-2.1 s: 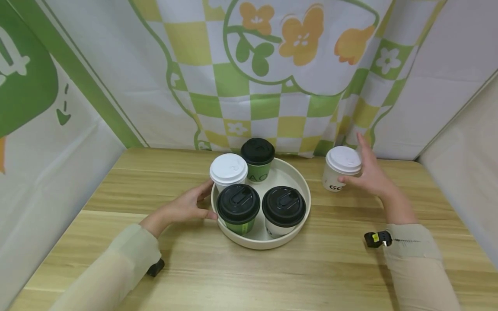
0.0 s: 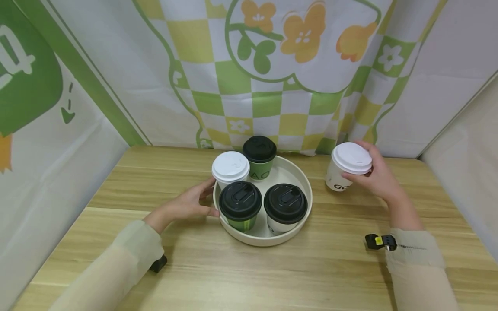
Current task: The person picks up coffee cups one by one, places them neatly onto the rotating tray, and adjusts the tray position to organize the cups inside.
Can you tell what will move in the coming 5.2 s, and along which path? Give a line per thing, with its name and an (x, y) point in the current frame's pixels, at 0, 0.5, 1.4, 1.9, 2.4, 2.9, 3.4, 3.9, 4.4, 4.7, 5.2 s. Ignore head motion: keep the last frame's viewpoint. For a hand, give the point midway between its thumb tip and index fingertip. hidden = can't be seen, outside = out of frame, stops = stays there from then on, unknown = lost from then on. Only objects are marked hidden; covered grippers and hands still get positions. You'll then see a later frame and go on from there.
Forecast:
left hand: (215, 192) (215, 192) (215, 190) (205, 203) (214, 206) (214, 201) (212, 196) (209, 207) (217, 211) (220, 209) (219, 204)
right hand: (340, 158) (342, 163) (340, 169) (341, 168) (341, 168) (340, 168) (339, 168) stops

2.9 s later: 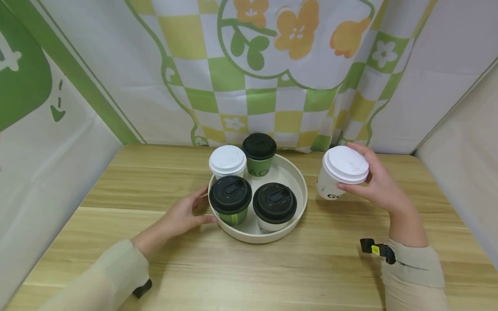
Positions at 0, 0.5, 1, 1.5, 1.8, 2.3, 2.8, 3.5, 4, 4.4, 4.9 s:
left hand: (208, 199) (207, 194) (204, 205) (212, 209) (215, 207) (213, 202) (211, 198) (211, 194) (206, 209) (212, 211) (212, 207)

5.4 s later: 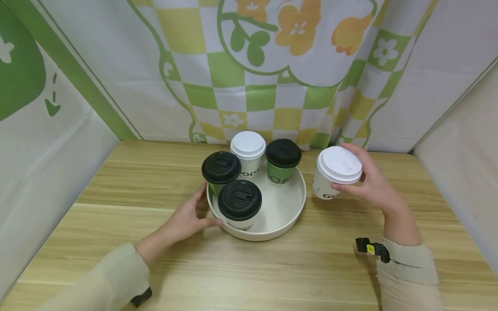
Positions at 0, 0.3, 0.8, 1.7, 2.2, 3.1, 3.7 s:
white coffee cup with white lid: (336, 172) (338, 172) (338, 171) (330, 176) (308, 183) (280, 198) (279, 202)
right hand: (329, 165) (330, 164) (331, 164) (323, 170) (302, 176) (271, 192) (270, 196)

